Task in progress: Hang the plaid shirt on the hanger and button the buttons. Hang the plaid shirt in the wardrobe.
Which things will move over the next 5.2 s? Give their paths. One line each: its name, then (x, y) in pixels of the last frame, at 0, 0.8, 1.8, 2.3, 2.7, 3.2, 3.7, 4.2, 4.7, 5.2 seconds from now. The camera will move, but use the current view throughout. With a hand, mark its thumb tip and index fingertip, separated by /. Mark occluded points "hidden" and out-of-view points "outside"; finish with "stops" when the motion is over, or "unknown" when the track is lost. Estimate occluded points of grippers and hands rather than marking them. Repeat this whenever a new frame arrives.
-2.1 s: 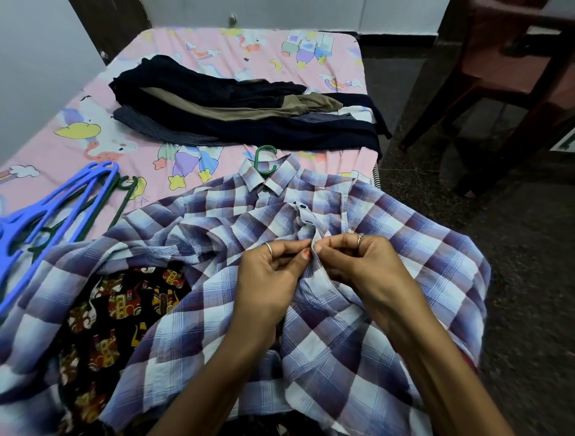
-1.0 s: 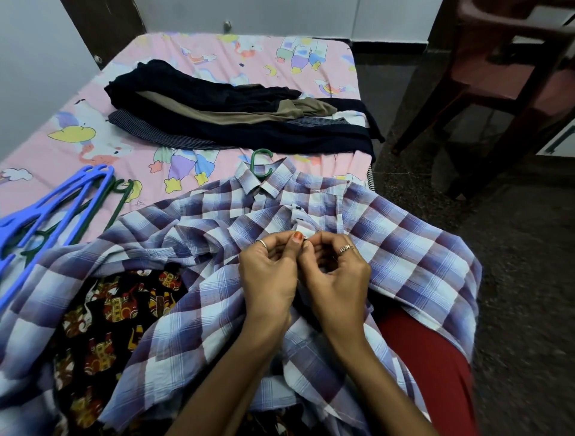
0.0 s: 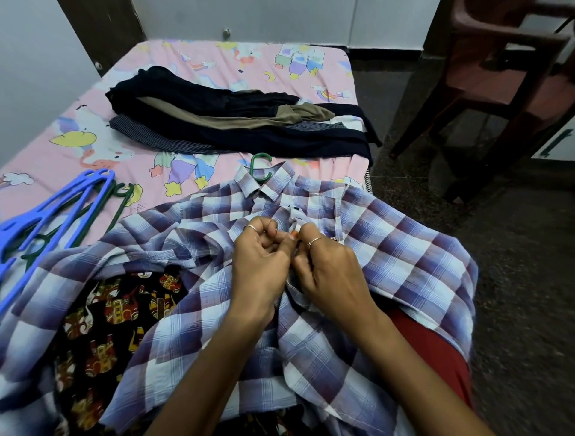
purple and white plaid shirt: (292, 301) (286, 305) (267, 315) (256, 294) (267, 279) (259, 271) (284, 176) outside outside outside
green plastic hanger: (261, 178) (261, 178) (261, 178) (261, 178) (263, 177) (262, 165) outside hidden hidden hidden
left hand: (291, 236)/(279, 237) (297, 253)/(308, 221) (186, 424)/(197, 431) (224, 206)/(216, 206) (244, 259)/(225, 225) (234, 256)/(223, 231) (244, 156)/(233, 114) unknown
right hand: (294, 247)/(301, 250) (293, 273)/(297, 281) (334, 388)/(325, 394) (272, 185)/(283, 196) (270, 174)/(276, 167) (278, 161)/(281, 158) outside unknown

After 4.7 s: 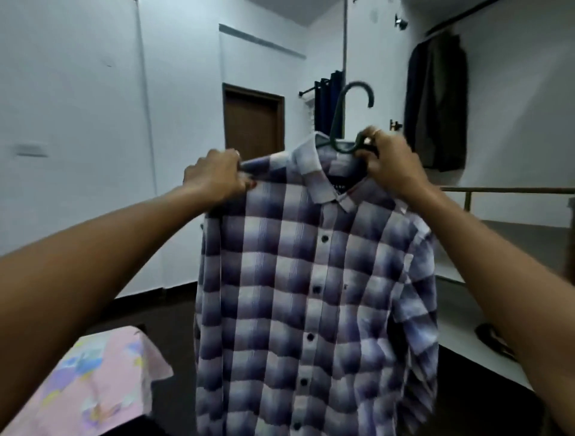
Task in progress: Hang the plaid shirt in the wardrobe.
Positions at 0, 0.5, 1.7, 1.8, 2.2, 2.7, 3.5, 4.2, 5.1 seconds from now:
purple and white plaid shirt: (314, 292) (406, 193) (399, 120) (403, 118) (427, 109) (454, 94) (445, 103) (442, 95) (448, 100)
green plastic hanger: (341, 148) (426, 93) (408, 46) (410, 49) (440, 42) (454, 13) (458, 38) (454, 26) (455, 45)
left hand: (256, 180)/(241, 172) (363, 133)/(356, 141) (370, 75)/(369, 81) (376, 74)/(374, 81) (410, 55)/(406, 64) (432, 30)/(429, 33) (442, 47)/(439, 47) (443, 35)/(437, 35) (454, 58)/(445, 50)
right hand: (358, 152)/(356, 142) (432, 114)/(432, 112) (455, 68)/(454, 74) (457, 69)/(456, 75) (480, 52)/(481, 54) (478, 64)/(482, 56) (459, 94)/(464, 85) (452, 92)/(455, 82) (451, 103)/(453, 98)

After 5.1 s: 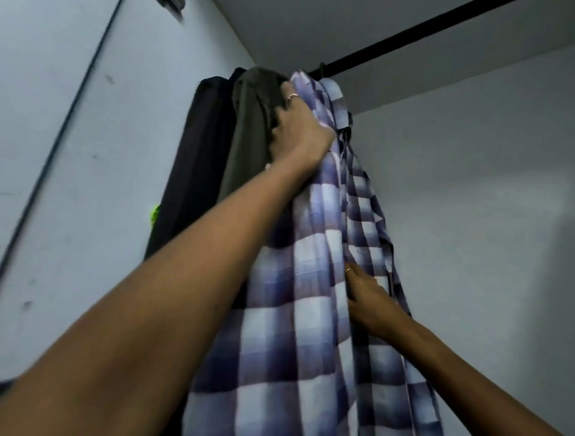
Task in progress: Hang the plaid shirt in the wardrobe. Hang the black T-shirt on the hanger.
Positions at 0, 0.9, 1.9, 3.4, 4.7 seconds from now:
purple and white plaid shirt: (314, 270) (278, 324) hidden hidden hidden
green plastic hanger: (323, 71) outside hidden hidden hidden
left hand: (323, 117)/(289, 85) (466, 303)/(419, 225) unknown
right hand: (325, 283)/(325, 260) outside/(550, 275) unknown

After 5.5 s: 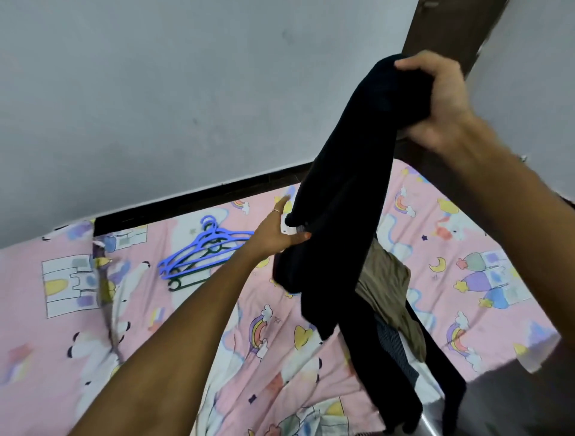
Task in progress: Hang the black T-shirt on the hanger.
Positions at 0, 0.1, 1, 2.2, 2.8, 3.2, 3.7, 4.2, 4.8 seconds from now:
black NASA T-shirt: (346, 198) (335, 214) (247, 233) (286, 252) (282, 334) outside outside outside outside
left hand: (309, 234)/(292, 202) (303, 232)/(298, 229) (250, 135)/(263, 145) (252, 288)/(257, 273) (58, 202)/(84, 209) outside/(111, 433) outside outside outside
right hand: (392, 68)/(395, 74) (396, 57)/(401, 63) (258, 163)/(255, 165) (308, 85)/(279, 96) (375, 189)/(362, 187) (426, 324)/(421, 340) (378, 382)/(389, 403) (349, 288)/(350, 308) (413, 369)/(441, 364)

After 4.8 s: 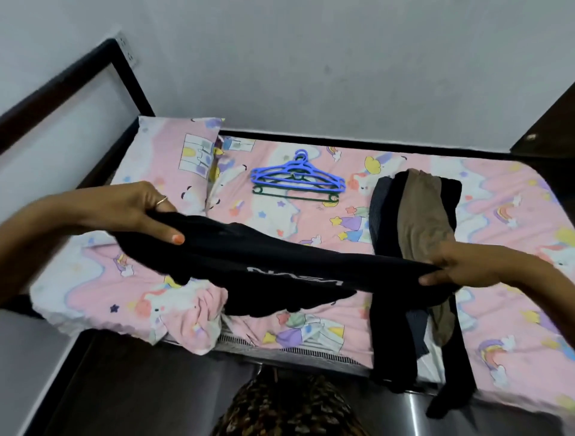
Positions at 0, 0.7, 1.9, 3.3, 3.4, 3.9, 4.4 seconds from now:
black NASA T-shirt: (283, 270) (289, 262) (287, 251) (288, 255) (288, 254) (287, 251) (285, 239)
blue plastic hanger: (297, 178) (297, 178) (292, 174) (315, 178) (313, 180) (300, 182) (279, 186)
left hand: (185, 245)/(169, 245) (230, 179)/(217, 189) (268, 204)/(262, 207) (261, 207)/(261, 204) (261, 207)/(262, 202) (265, 206)/(267, 198) (272, 190)/(269, 193)
right hand: (417, 279)/(442, 276) (353, 195)/(355, 197) (315, 182)/(317, 173) (335, 186)/(343, 190) (332, 188)/(340, 191) (314, 189)/(320, 184) (292, 193)/(299, 191)

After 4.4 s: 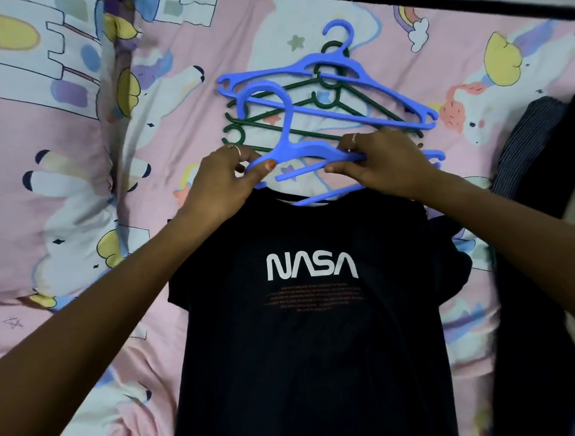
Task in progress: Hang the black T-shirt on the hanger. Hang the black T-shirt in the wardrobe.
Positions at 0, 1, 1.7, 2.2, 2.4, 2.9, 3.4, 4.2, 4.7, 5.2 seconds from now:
black NASA T-shirt: (314, 315) (315, 311) (317, 320) (319, 323) (315, 322) (322, 367) hidden hidden hidden hidden
blue plastic hanger: (296, 160) (275, 163) (255, 185) (280, 190) (295, 177) (334, 171) hidden hidden hidden hidden
left hand: (272, 160)/(265, 168) (249, 163)/(249, 178) (240, 192)/(221, 193) (263, 191)/(254, 191) (274, 172)/(269, 174) (306, 160)/(300, 159) unknown
right hand: (327, 164)/(343, 154) (361, 224)/(358, 204) (392, 221)/(386, 211) (371, 199)/(379, 192) (341, 194)/(348, 185) (382, 177)/(384, 143) unknown

